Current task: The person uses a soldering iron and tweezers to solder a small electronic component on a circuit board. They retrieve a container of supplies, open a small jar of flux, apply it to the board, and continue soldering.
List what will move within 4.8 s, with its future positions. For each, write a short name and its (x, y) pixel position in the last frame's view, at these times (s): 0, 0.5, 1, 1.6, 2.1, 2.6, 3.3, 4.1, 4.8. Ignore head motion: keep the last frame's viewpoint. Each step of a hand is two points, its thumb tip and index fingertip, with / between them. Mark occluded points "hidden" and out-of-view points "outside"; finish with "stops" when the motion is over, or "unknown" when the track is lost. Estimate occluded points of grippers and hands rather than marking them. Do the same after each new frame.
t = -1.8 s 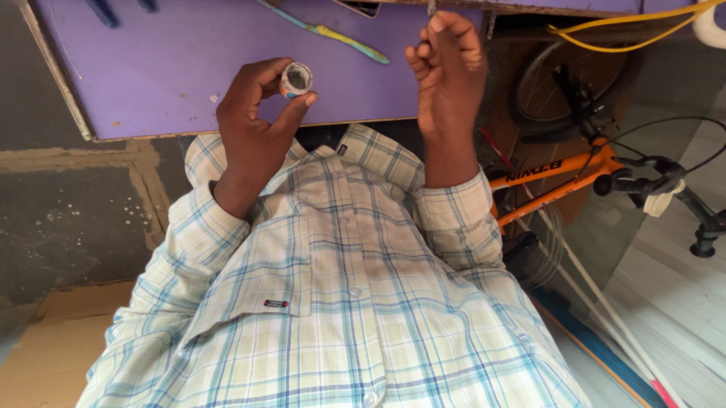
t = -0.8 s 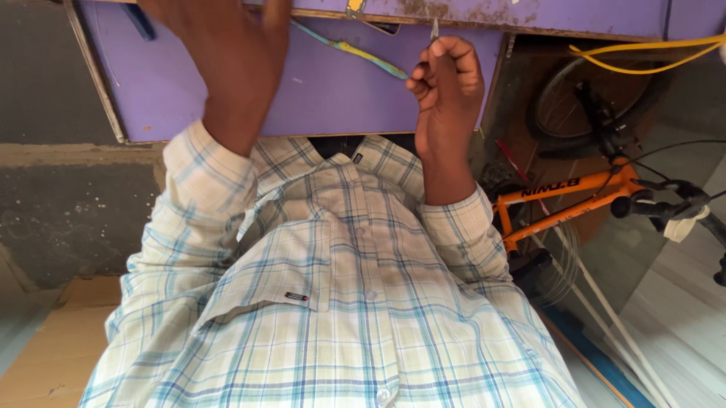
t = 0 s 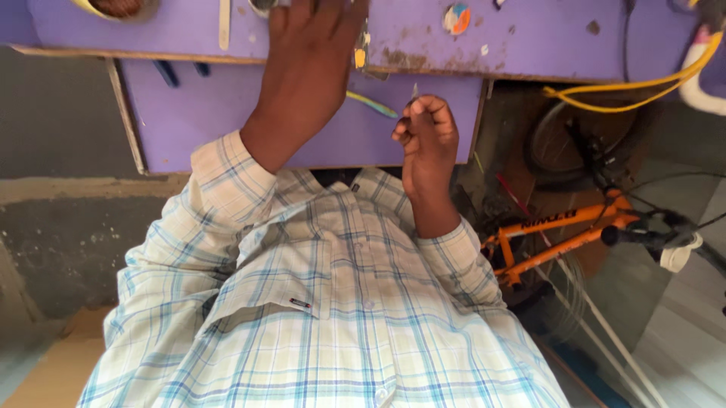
small thin metal blade: (415, 93) (403, 68) (403, 91) (416, 175) (409, 171) (402, 165) (401, 169) (405, 165) (395, 165)
small black circuit board: (362, 45) (362, 45) (351, 64) (386, 133) (403, 150) stops
left hand: (340, 57)/(356, 7) (343, 71)/outside (342, 107)/(340, 31) (350, 173)/(346, 132) (361, 182)/(352, 142) (362, 183)/(351, 144) (362, 185)/(353, 147) (362, 184)/(353, 146) (363, 182)/(360, 152)
right hand: (419, 110)/(417, 108) (409, 90)/(410, 86) (407, 111)/(410, 101) (434, 185)/(434, 168) (420, 184)/(427, 166) (411, 174)/(418, 161) (413, 179)/(421, 168) (419, 171)/(422, 164) (413, 169)/(417, 164)

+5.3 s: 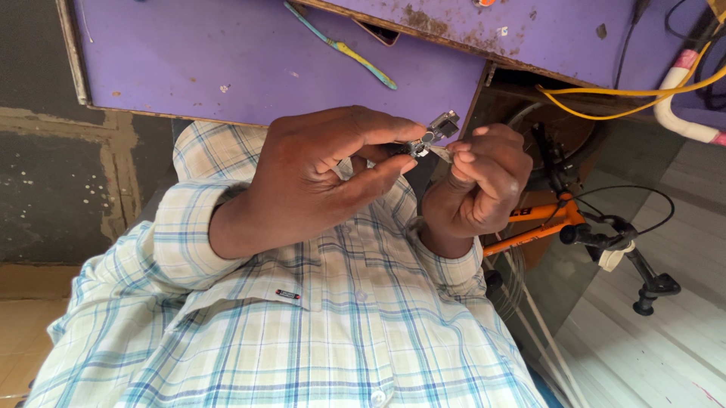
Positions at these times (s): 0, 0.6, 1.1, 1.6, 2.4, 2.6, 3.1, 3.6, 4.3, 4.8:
small thin metal blade: (440, 152) (438, 150) (438, 149) (444, 153) (429, 150) (430, 144) (433, 151) (426, 142) stops
small black circuit board: (433, 134) (431, 132) (433, 132) (432, 129) (431, 120) (431, 116) stops
left hand: (408, 166)/(417, 127) (407, 166)/(414, 125) (407, 165)/(415, 124) (406, 161)/(414, 120) (409, 157)/(412, 122) (407, 156)/(415, 119) (405, 156)/(414, 118) stops
right hand: (464, 157)/(464, 159) (455, 152)/(458, 155) (459, 149)/(459, 150) (464, 163)/(467, 153) (428, 156)/(444, 156) (432, 147)/(446, 150) (434, 162)/(450, 159) (428, 148)/(440, 152) (434, 151)/(445, 152) (445, 156)/(454, 148)

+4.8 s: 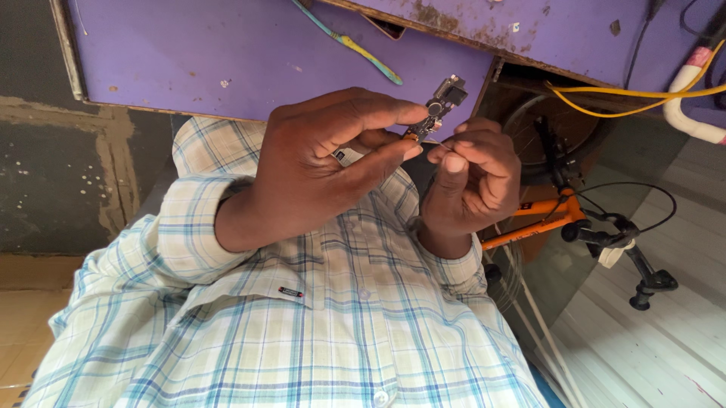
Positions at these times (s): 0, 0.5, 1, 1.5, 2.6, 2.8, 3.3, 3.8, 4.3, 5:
small thin metal blade: (433, 142) (436, 137) (433, 133) (433, 136) (427, 133) (427, 135) (456, 136) (481, 50) hidden hidden
small black circuit board: (436, 109) (435, 109) (434, 106) (436, 108) (432, 104) (431, 105) (429, 104) (380, 99) (300, 48) (324, 51)
left hand: (409, 149)/(419, 110) (409, 148)/(418, 112) (408, 143)/(419, 111) (408, 144)/(419, 110) (408, 143)/(416, 107) (407, 143)/(416, 107) (406, 140)/(414, 104) (362, 130)/(367, 97) (297, 91)/(289, 51) (314, 91)/(313, 52)
right hand: (453, 153)/(462, 144) (443, 147)/(459, 139) (447, 140)/(454, 138) (455, 144)/(459, 138) (430, 141)/(443, 140) (430, 141)/(443, 135) (465, 149)/(474, 135) (490, 60)/(499, 47) outside outside

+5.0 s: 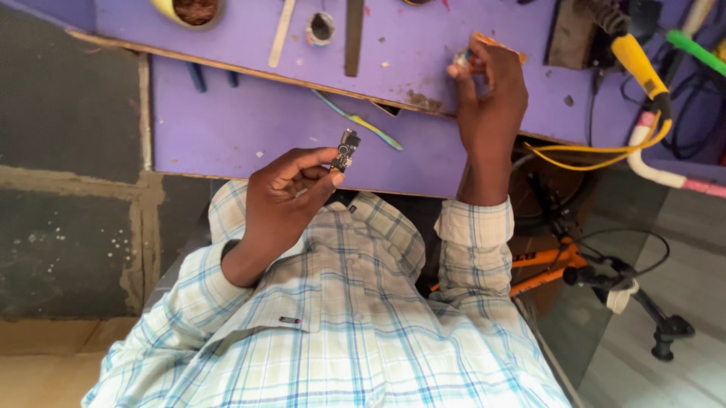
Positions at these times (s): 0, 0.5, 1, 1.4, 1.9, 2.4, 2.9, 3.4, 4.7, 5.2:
small flux paste jar: (321, 28) (339, 33) (319, 18) (299, 6) stops
orange, blue and white jar lid: (465, 61) (341, 25) (320, 10) outside stops
small black circuit board: (345, 152) (330, 151) (332, 145) (389, 99) (425, 61) (421, 42) (430, 48) (422, 55) stops
yellow soldering iron: (636, 62) (636, 62) (636, 62) (636, 62) (646, 73) (689, 96) (554, 195) (551, 199) (438, 91) (438, 38)
left hand: (337, 178)/(337, 153) (323, 179)/(319, 153) (329, 175)/(326, 147) (384, 129)/(388, 100) (416, 60)/(420, 31) (412, 42)/(418, 37) (422, 61)/(429, 55) (413, 48)/(419, 47) (350, 97)/(350, 78) (349, 91)/(353, 73)
right hand: (445, 68)/(465, 40) (324, 43)/(340, 9) (318, 34)/outside (525, 106)/(542, 98) (611, 58)/(615, 73) (671, 83)/(650, 104) (556, 204)/(551, 193) (547, 204)/(544, 196) (408, 83)/(418, 61) (414, 39)/(424, 21)

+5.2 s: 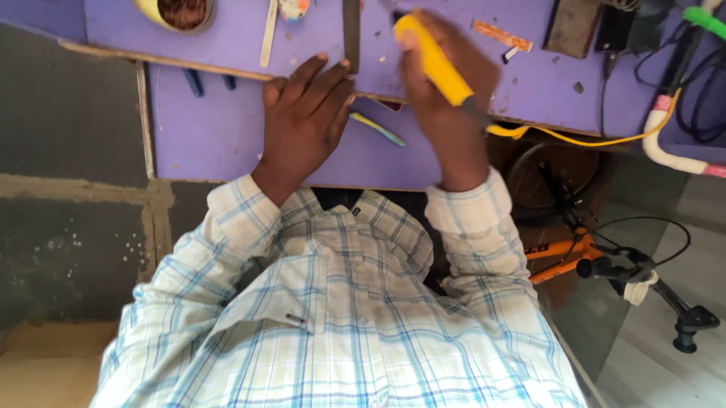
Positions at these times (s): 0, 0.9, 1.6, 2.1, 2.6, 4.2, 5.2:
small black circuit board: (425, 55) (425, 55) (425, 55) (425, 55) (425, 55) hidden (410, 43)
yellow soldering iron: (431, 59) (486, 64) (462, 125) (448, 169) (434, 114) (545, 121) (557, 109)
right hand: (411, 50)/(421, 30) (503, 54)/(481, 41) (451, 89)/(440, 99) (434, 140)/(434, 141) (409, 94)/(419, 93) (536, 119)/(549, 111) (555, 122)/(552, 117)

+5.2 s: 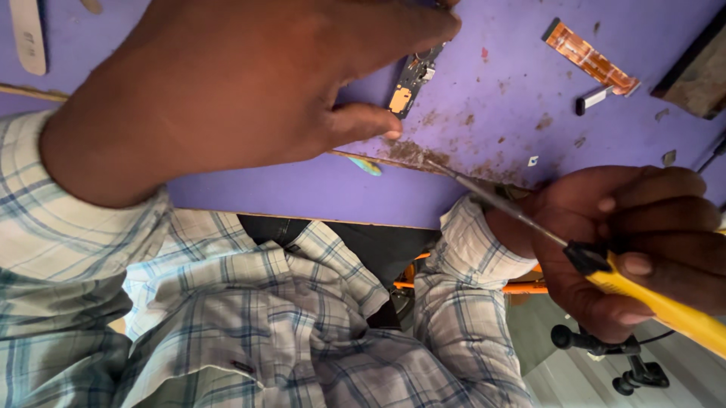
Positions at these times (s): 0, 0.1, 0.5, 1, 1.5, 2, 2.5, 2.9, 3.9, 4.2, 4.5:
small black circuit board: (415, 74) (416, 74) (414, 74) (409, 78) (410, 78) (405, 71) (404, 70) (401, 70) (421, 104) stops
yellow soldering iron: (647, 295) (647, 297) (642, 293) (654, 287) (635, 287) (628, 279) (624, 278) (621, 278) (645, 290) (665, 270) (675, 261)
left hand: (381, 138)/(438, 25) (379, 140)/(438, 24) (377, 142)/(435, 24) (380, 144)/(431, 36) (385, 156)/(423, 45) (386, 155)/(414, 73) (386, 156)/(405, 81) (382, 154)/(401, 88) (382, 168)/(381, 84) (284, 185)/(251, 161) (117, 53)/outside
right hand: (632, 309)/(619, 266) (630, 309)/(619, 267) (631, 309)/(614, 263) (647, 303)/(647, 262) (621, 296)/(638, 253) (614, 294)/(631, 245) (610, 286)/(628, 242) (604, 289)/(624, 243) (633, 303)/(642, 254) (664, 279)/(662, 239) (687, 262)/(680, 203)

